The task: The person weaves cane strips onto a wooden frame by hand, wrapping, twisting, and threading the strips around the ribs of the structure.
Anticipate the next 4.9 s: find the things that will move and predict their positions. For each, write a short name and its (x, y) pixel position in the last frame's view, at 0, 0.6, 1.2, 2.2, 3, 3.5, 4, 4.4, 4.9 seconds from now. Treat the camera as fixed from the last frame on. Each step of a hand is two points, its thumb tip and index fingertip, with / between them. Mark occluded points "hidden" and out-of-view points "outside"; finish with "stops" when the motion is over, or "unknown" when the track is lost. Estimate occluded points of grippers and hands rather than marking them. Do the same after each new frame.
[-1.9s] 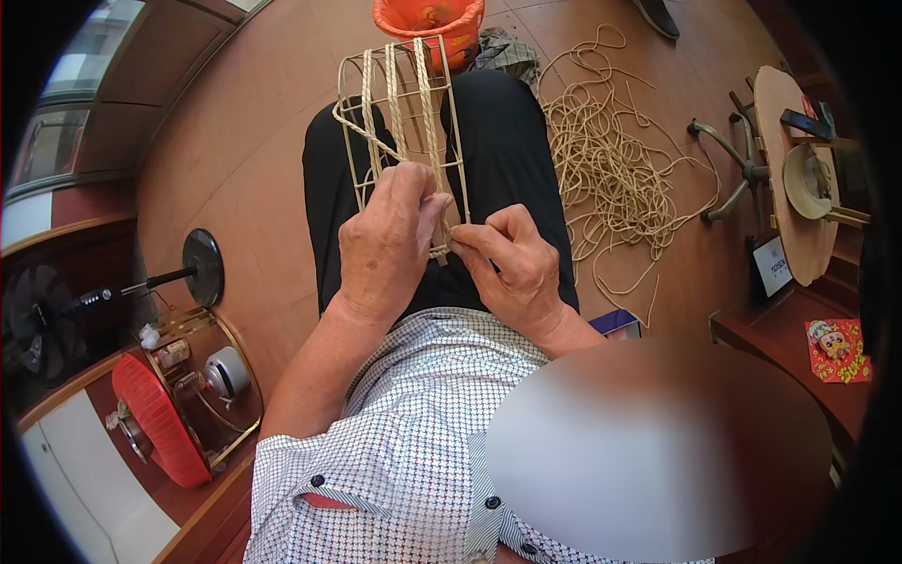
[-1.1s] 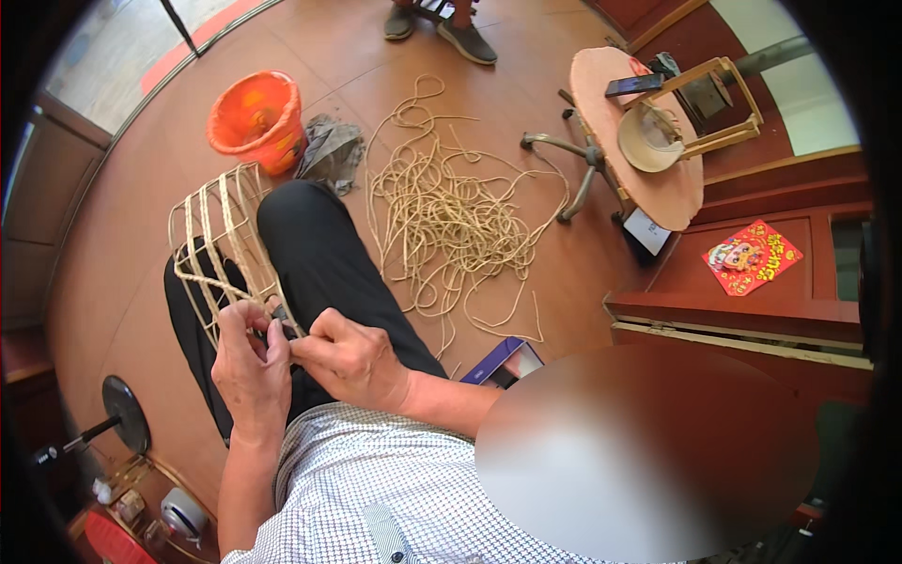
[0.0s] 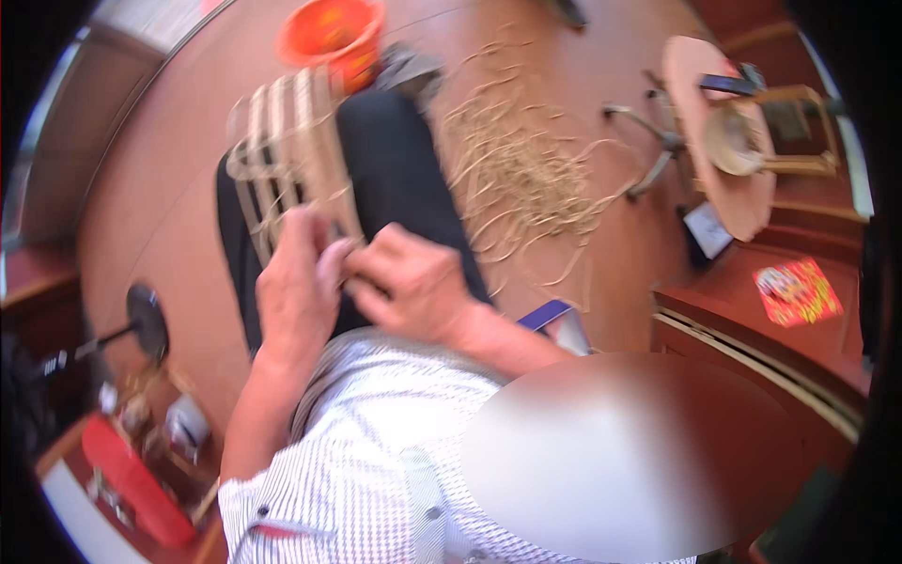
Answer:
ribbed basket frame with braided cane bands: (293, 162) (300, 191) (308, 187) (309, 187) (311, 188) (315, 188) (311, 190) stops
twisted cane strip: (265, 172) (314, 183) (322, 229) (310, 146) (294, 198) (303, 251) (292, 313) (287, 330) (238, 359)
left hand: (333, 241)/(318, 228) (297, 272)/(293, 262) (264, 273)/(262, 261) (288, 258)/(253, 211) (285, 299)/(286, 282) (292, 312)/(296, 299) (237, 336)/(250, 325) (255, 337)/(262, 334) (206, 346)/(213, 344)
right hand: (357, 281)/(355, 269) (362, 284)/(360, 267) (352, 296)/(319, 280) (342, 307)/(316, 280) (324, 298)/(326, 285) (317, 305)/(332, 286) (315, 302)/(337, 293) stops

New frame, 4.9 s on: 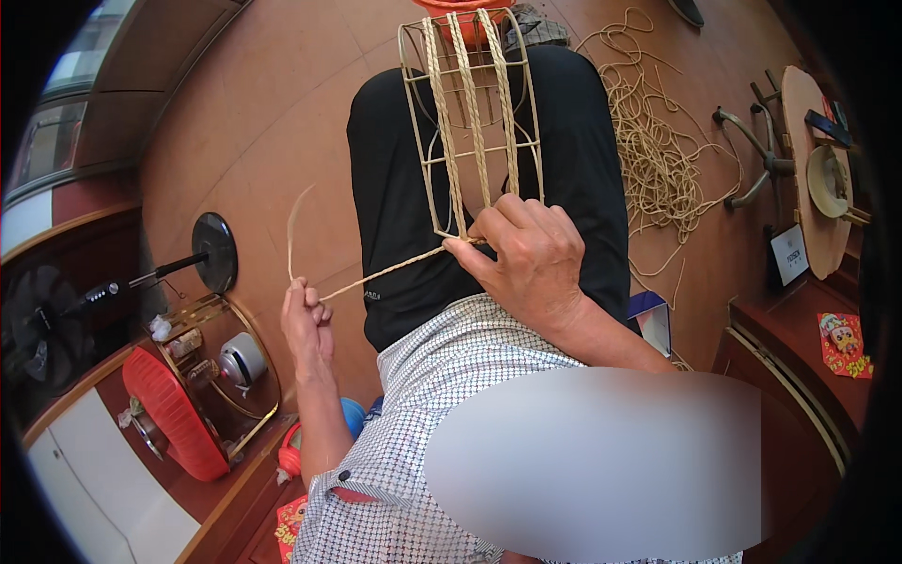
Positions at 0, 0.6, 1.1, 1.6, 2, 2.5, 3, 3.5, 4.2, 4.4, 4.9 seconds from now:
ribbed basket frame with braided cane bands: (474, 127) (480, 125) (484, 122) (486, 122) (487, 124) (484, 126) (482, 126) (481, 126) (482, 126) (486, 123) (486, 98)
twisted cane strip: (331, 296) (472, 272) (447, 219) (445, 211) (447, 258) (451, 199) (371, 221) (387, 267) (353, 232) (377, 255) (383, 250)
left hand: (296, 278)/(304, 276) (472, 289)/(462, 289) (459, 256)/(442, 209) (459, 222)/(451, 217) (457, 242)/(470, 228) (452, 206)/(438, 224) (338, 240)/(367, 272) (350, 276)/(371, 300) (410, 255)/(411, 235) (450, 253)/(446, 251) (481, 239)/(498, 256)
right hand: (456, 245)/(487, 240) (463, 242)/(495, 237) (466, 241)/(498, 235) (465, 241)/(498, 236) (468, 241)/(498, 235) (467, 241)/(496, 237) (462, 246)/(496, 239) (456, 247)/(493, 238) (461, 243)/(496, 239) (466, 241)/(494, 230) (468, 231)/(445, 205)

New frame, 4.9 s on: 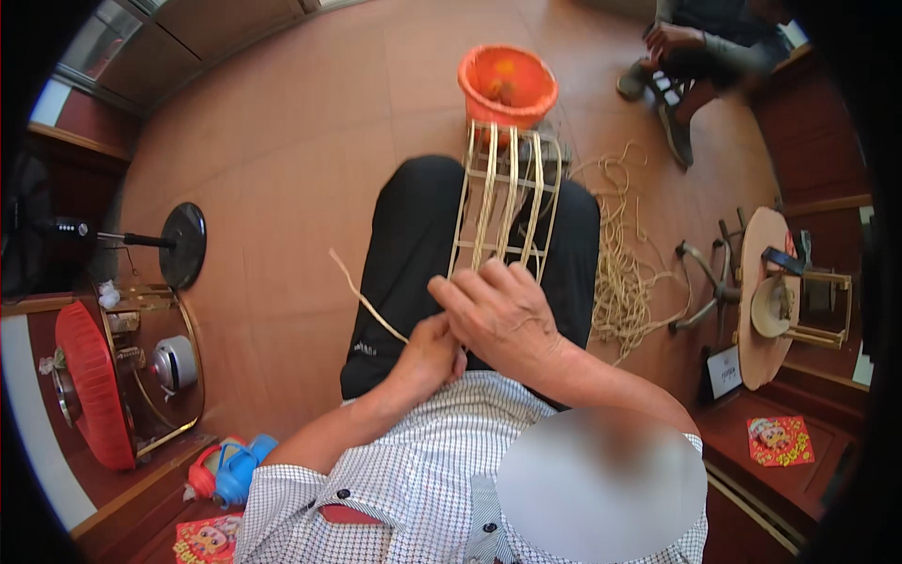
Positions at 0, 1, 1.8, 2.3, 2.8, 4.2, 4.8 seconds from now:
ribbed basket frame with braided cane bands: (505, 204) (505, 210) (502, 227) (502, 226) (497, 229) (498, 228) (491, 228)
twisted cane strip: (371, 307) (398, 337) (498, 272) (571, 272) (574, 224) (501, 241) (488, 239)
left hand: (460, 322)/(471, 340) (513, 281)/(510, 256) (442, 353)/(444, 307) (458, 310)/(464, 303) (470, 300)/(470, 296) (485, 314)/(479, 300) (477, 307)/(461, 310)
right hand: (460, 313)/(449, 286) (456, 298)/(450, 275) (532, 292)/(542, 287) (617, 284)/(627, 286) (597, 255)/(605, 238) (523, 322)/(531, 305) (522, 324)/(537, 325)

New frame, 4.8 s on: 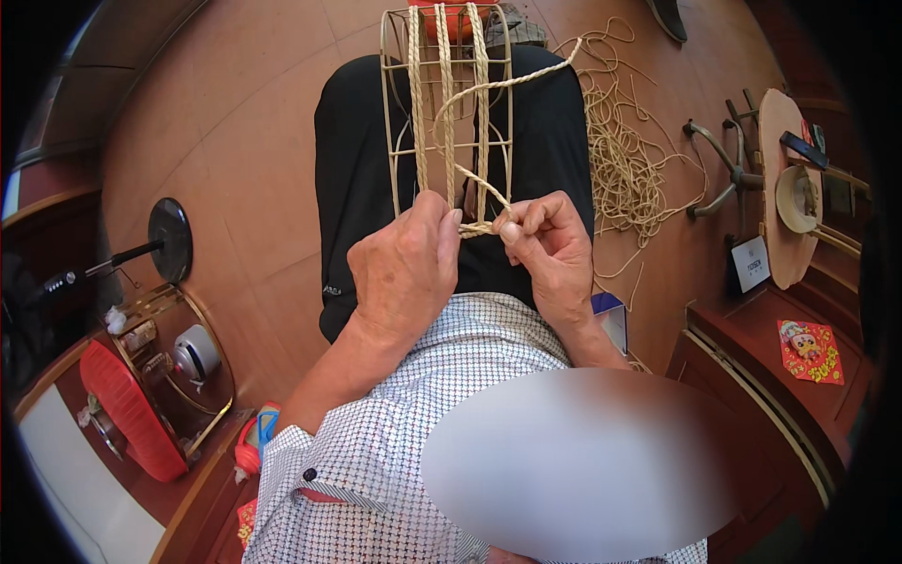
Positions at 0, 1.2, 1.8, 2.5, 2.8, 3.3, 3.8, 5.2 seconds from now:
ribbed basket frame with braided cane bands: (448, 121) (446, 119) (443, 113) stops
twisted cane strip: (445, 134) (462, 161) (475, 137) (457, 140) (456, 138) (453, 124) (448, 140) (597, 254)
left hand: (452, 214)/(434, 221) (458, 238)/(482, 218) (455, 231)/(490, 206) (466, 231)/(483, 210) (466, 228)/(478, 208) (465, 220)/(470, 200) (468, 221)/(474, 201) (491, 210)/(500, 204)
right hand: (509, 226)/(528, 224) (539, 211)/(562, 216) (556, 127)/(571, 126) (519, 225)/(530, 177) (497, 243)/(522, 161) (486, 227)/(500, 209) (487, 223)/(499, 215) (642, 257)/(654, 288)

